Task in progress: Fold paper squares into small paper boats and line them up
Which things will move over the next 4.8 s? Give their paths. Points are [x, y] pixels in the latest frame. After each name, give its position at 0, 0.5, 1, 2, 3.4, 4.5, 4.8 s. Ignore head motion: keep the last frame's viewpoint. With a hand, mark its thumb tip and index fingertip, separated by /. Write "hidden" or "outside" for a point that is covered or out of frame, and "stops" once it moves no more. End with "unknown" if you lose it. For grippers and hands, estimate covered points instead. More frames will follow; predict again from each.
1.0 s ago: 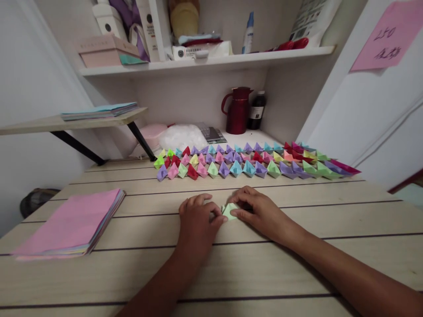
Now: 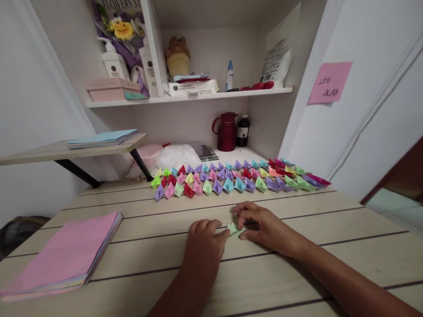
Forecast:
light green origami paper: [233, 229] [229, 231] [229, 232] [227, 233] [231, 239] [228, 231] [223, 228]
left hand: [223, 239]/[233, 237] [227, 248]/[236, 236] [222, 245]/[227, 222] [225, 243]/[228, 223] [224, 261]/[228, 247] [224, 233]/[224, 230] [220, 226]/[223, 228]
right hand: [243, 236]/[242, 233] [235, 237]/[238, 240] [236, 235]/[239, 237] [231, 227]/[236, 231] [237, 232]/[231, 235] [232, 239]/[225, 227] [227, 232]/[223, 226]

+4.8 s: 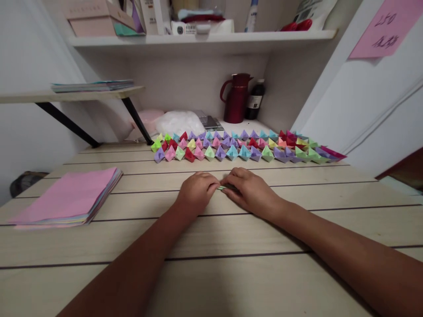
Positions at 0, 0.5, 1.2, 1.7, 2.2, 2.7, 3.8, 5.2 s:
light green origami paper: [221, 188] [223, 180] [226, 180] [227, 176] [220, 173] [216, 168] [235, 158] [229, 165]
left hand: [219, 185]/[221, 188] [221, 188]/[221, 175] [220, 179]/[220, 176] [227, 187]/[229, 180] [222, 180]/[225, 189] [222, 175]/[220, 185] [227, 174]/[228, 182] [228, 170]/[226, 178]
right hand: [225, 191]/[221, 186] [230, 179]/[226, 182] [225, 182]/[226, 186] [229, 177]/[230, 178] [226, 176]/[225, 183] [223, 176]/[228, 185] [240, 160]/[240, 172] [229, 173]/[234, 181]

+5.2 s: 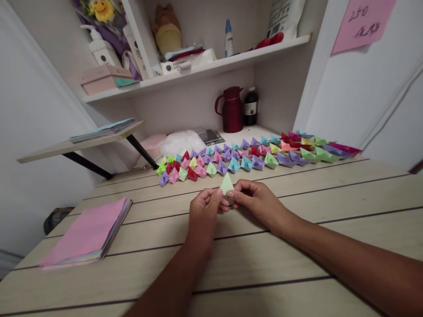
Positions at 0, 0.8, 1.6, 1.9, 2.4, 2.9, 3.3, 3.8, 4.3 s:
light green origami paper: [227, 184] [211, 186] [228, 192] [229, 192] [231, 192] [229, 191] [231, 191] [236, 193] [235, 199]
left hand: [226, 190]/[227, 198] [210, 186]/[209, 193] [223, 190]/[224, 204] [224, 191]/[224, 205] [225, 191]/[226, 205] [223, 189]/[225, 203] [225, 191]/[227, 195] [229, 193]/[234, 193] [230, 194]/[236, 195]
right hand: [228, 193]/[236, 200] [234, 183]/[232, 198] [235, 192]/[227, 191] [236, 192]/[227, 190] [239, 191]/[227, 189] [236, 194]/[225, 189] [235, 195]/[224, 191] [238, 197]/[230, 187] [235, 195]/[231, 193]

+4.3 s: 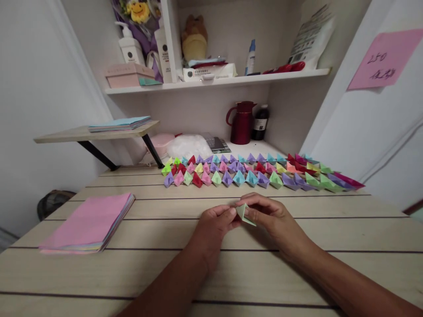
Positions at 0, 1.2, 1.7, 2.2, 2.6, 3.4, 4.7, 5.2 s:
left hand: [240, 208]/[244, 209] [236, 206]/[236, 206] [240, 208]/[243, 210] [236, 207]/[235, 205] [236, 208]/[233, 205] [237, 208]/[236, 209] [241, 215]/[242, 217] [243, 212]/[243, 215]
right hand: [243, 210]/[239, 206] [248, 200]/[242, 214] [244, 201]/[249, 219] [248, 200]/[242, 214] [244, 209]/[247, 213] [250, 199]/[240, 205] [244, 210]/[241, 212] [245, 209]/[244, 212]

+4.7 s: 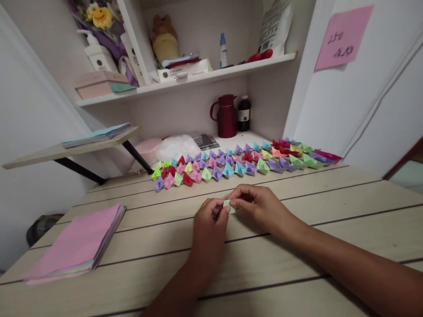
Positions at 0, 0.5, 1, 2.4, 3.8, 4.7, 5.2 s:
left hand: [228, 207]/[230, 209] [228, 204]/[230, 207] [232, 208]/[232, 208] [220, 205]/[226, 204] [225, 206]/[222, 197] [225, 206]/[221, 206] [222, 211]/[222, 210]
right hand: [230, 202]/[229, 205] [229, 201]/[230, 204] [229, 203]/[224, 195] [230, 206]/[227, 209] [230, 203]/[227, 206] [227, 202]/[227, 204] [230, 200]/[230, 202]

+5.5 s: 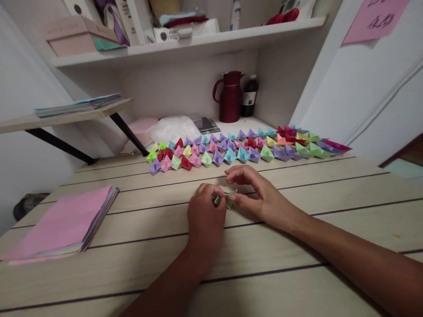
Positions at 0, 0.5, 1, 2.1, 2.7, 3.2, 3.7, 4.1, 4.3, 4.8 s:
light green origami paper: [225, 200] [226, 201] [228, 197] [229, 200] [233, 201] stops
left hand: [222, 199]/[225, 199] [223, 201]/[226, 200] [222, 203]/[222, 191] [221, 207]/[228, 198] [223, 206]/[230, 198] [225, 207]/[233, 197] [227, 208]/[233, 199] [229, 208]/[234, 200] [229, 208]/[234, 201] [229, 208]/[233, 203]
right hand: [233, 196]/[229, 182] [235, 202]/[225, 197] [238, 196]/[228, 194] [237, 198]/[230, 198] [241, 200]/[230, 200] [239, 200]/[231, 196] [245, 199]/[231, 201] [245, 200]/[230, 199] [245, 199]/[233, 198] [240, 195]/[232, 198]

